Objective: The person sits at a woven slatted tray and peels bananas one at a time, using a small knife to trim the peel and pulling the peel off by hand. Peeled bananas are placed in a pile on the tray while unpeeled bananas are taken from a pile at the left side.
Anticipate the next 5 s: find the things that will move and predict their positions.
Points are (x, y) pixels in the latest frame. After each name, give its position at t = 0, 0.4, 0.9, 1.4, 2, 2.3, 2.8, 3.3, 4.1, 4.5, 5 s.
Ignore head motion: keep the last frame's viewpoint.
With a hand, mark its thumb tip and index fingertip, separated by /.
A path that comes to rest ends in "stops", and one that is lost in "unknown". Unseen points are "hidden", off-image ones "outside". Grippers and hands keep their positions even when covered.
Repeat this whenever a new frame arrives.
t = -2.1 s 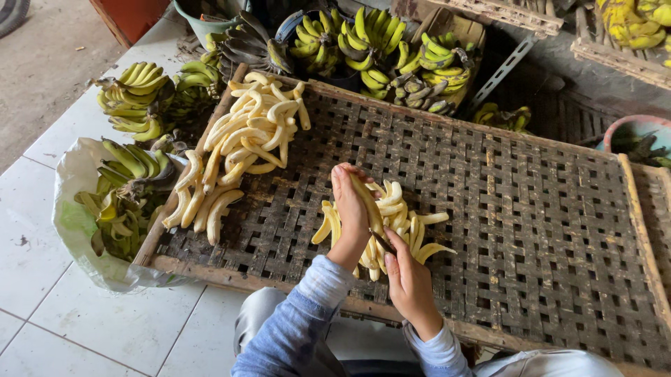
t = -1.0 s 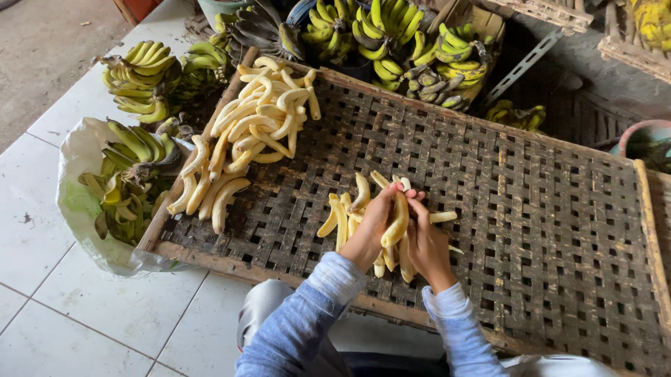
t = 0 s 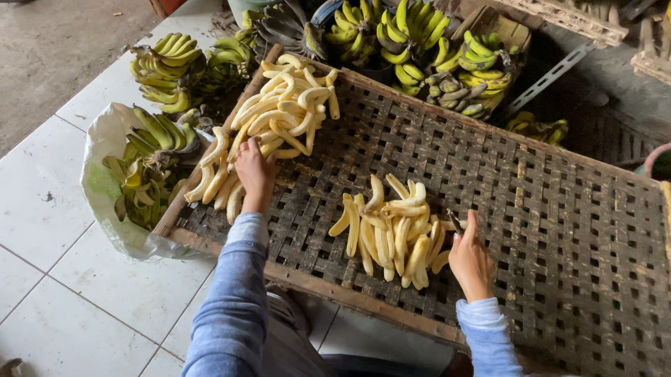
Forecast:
small knife: (455, 222) (440, 231) (414, 226) (407, 232) (396, 242) (401, 238) hidden hidden (466, 223) (455, 222) (440, 224)
peeled pale banana: hidden hidden (317, 148) (399, 184) (381, 188) (389, 191) (407, 206) (419, 219) (388, 214) stops
peeled curved banana: (233, 204) (233, 204) (233, 204) (233, 204) (233, 204) (233, 204) (233, 204) (233, 204) (233, 204) (245, 184) (289, 165)
left hand: (278, 153)/(259, 137) (267, 151)/(262, 118) (318, 163)/(308, 135) (375, 162)/(401, 161) (355, 158)/(357, 144) (370, 159)/(376, 148) (393, 173)/(403, 168) (411, 194)/(423, 191) (260, 188)/(245, 169) (254, 192)/(236, 178) (282, 170)/(271, 159)
right hand: (457, 236)/(475, 211) (442, 242)/(460, 214) (417, 241)/(426, 215) (415, 252)/(414, 224) (401, 250)/(403, 221) (403, 246)/(409, 220) (412, 236)/(421, 209) (420, 229)/(431, 204) (466, 233)/(486, 210) (458, 234)/(476, 212) (443, 240)/(458, 216)

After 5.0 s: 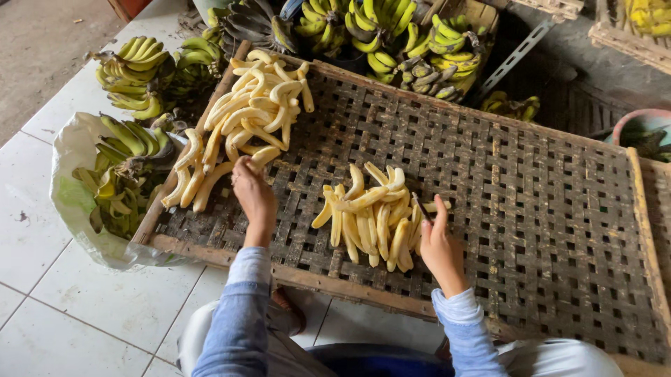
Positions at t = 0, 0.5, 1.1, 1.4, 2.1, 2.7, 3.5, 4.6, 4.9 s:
small knife: (421, 208) (387, 234) (388, 238) hidden hidden hidden (456, 213) (432, 216) (415, 214)
peeled curved banana: (258, 160) (360, 177) (373, 178) (378, 186) (370, 197) (398, 213) (381, 181) (369, 202) (369, 202)
peeled long curved banana: (192, 150) (192, 150) (192, 150) (192, 150) (192, 150) (192, 150) (192, 150) (160, 89) (299, 146)
left hand: (261, 168)/(248, 158) (338, 154)/(333, 130) (341, 153)/(362, 150) (350, 157)/(369, 156) (349, 152)/(360, 156) (388, 179)/(396, 185) (390, 177)/(380, 156) (163, 98)/(152, 84) (276, 137)/(282, 118)
right hand: (425, 223)/(438, 199) (393, 247)/(390, 219) (394, 249)/(399, 219) (394, 236)/(399, 209) (390, 225)/(390, 197) (409, 219)/(411, 195) (461, 216)/(473, 192) (434, 230)/(445, 208) (411, 225)/(412, 204)

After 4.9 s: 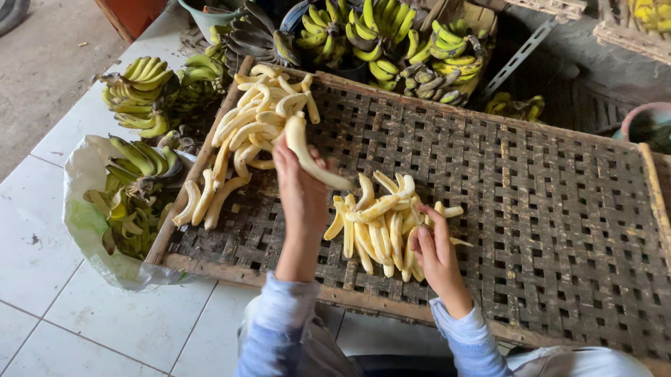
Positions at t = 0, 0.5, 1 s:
small knife: (424, 220) (383, 238) (389, 239)
peeled long curved banana: (306, 158) (360, 186) (372, 204)
left hand: (281, 150)/(287, 131) (336, 163)/(349, 151) (336, 177)/(348, 174)
right hand: (421, 231)/(420, 210) (393, 251)/(391, 223) (397, 253)/(396, 223)

